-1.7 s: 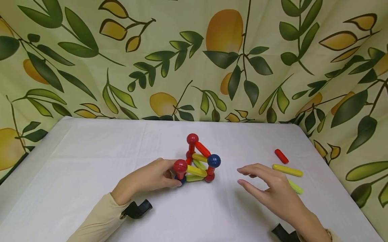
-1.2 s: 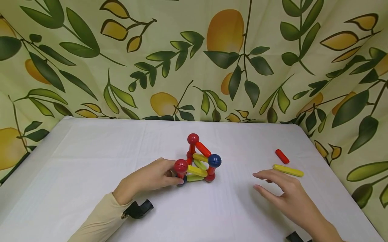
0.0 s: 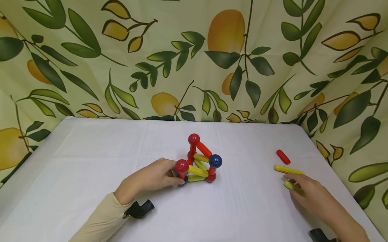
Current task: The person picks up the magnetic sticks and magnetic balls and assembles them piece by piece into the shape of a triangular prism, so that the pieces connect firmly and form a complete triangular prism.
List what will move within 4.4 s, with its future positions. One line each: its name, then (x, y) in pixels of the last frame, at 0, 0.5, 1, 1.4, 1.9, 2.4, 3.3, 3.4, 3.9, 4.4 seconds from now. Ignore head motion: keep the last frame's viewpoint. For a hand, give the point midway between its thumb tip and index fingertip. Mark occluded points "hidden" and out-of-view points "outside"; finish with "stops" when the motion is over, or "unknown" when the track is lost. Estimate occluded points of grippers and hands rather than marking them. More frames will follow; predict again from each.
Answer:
short light green magnetic stick: (294, 188) (282, 181) (265, 174) (253, 171) (236, 166) (213, 162) (195, 164) stops
left hand: (185, 183) (185, 183) (185, 183) (188, 179) (190, 175) (189, 172) (189, 172) (189, 172) (189, 172) (186, 176)
right hand: (291, 188) (279, 183) (262, 178) (249, 175) (233, 170) (210, 166) (193, 169) (194, 169) (194, 169) (200, 166)

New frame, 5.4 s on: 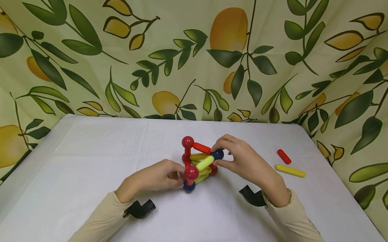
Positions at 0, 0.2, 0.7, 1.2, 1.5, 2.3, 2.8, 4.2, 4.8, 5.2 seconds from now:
short light green magnetic stick: (205, 163) (205, 163) (205, 161) (212, 161) (213, 160) (212, 159) (210, 153) (207, 146) stops
left hand: (188, 186) (184, 169) (184, 160) (185, 170) (187, 174) (189, 178) stops
right hand: (216, 161) (216, 160) (215, 157) (216, 152) (215, 149) (217, 162) (217, 167) (237, 166) (253, 170) (266, 172)

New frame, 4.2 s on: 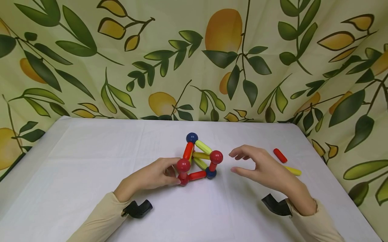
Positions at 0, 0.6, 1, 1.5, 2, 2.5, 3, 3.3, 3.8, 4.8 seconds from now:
long yellow magnetic stick: (293, 171) (293, 171) (293, 171) (280, 167) (272, 166) (267, 172) (251, 173) (239, 178) (227, 180) (196, 180)
right hand: (233, 166) (249, 169) (262, 171) (274, 171) (267, 169) (268, 176) (247, 177) (235, 182) (223, 184) (195, 185)

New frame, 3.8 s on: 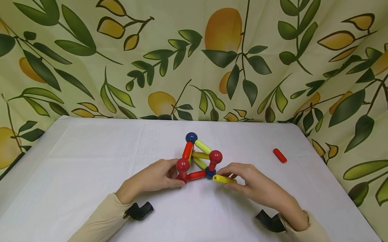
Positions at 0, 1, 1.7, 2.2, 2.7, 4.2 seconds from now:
long yellow magnetic stick: (225, 179) (196, 180) (189, 174) (189, 169) (190, 168) (197, 170)
right hand: (222, 184) (194, 185) (193, 178) (192, 173) (193, 171) (223, 164)

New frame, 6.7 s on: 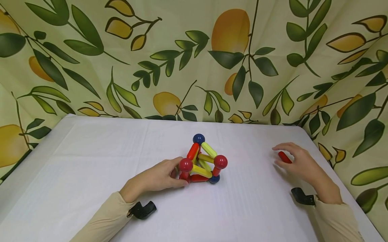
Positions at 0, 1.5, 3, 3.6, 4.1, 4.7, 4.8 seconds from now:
short red magnetic stick: (284, 158) (276, 155) (248, 150) (223, 153) (214, 157) (208, 162) (208, 162)
right hand: (278, 158) (275, 156) (246, 152) (222, 156) (213, 162) (206, 165) (206, 165)

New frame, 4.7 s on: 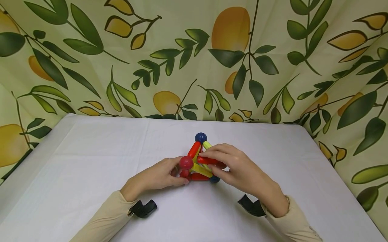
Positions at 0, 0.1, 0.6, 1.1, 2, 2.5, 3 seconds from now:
left hand: (192, 176) (192, 176) (192, 177) (189, 169) (188, 166) (187, 168) (189, 174)
right hand: (207, 164) (207, 164) (204, 167) (203, 168) (216, 168) stops

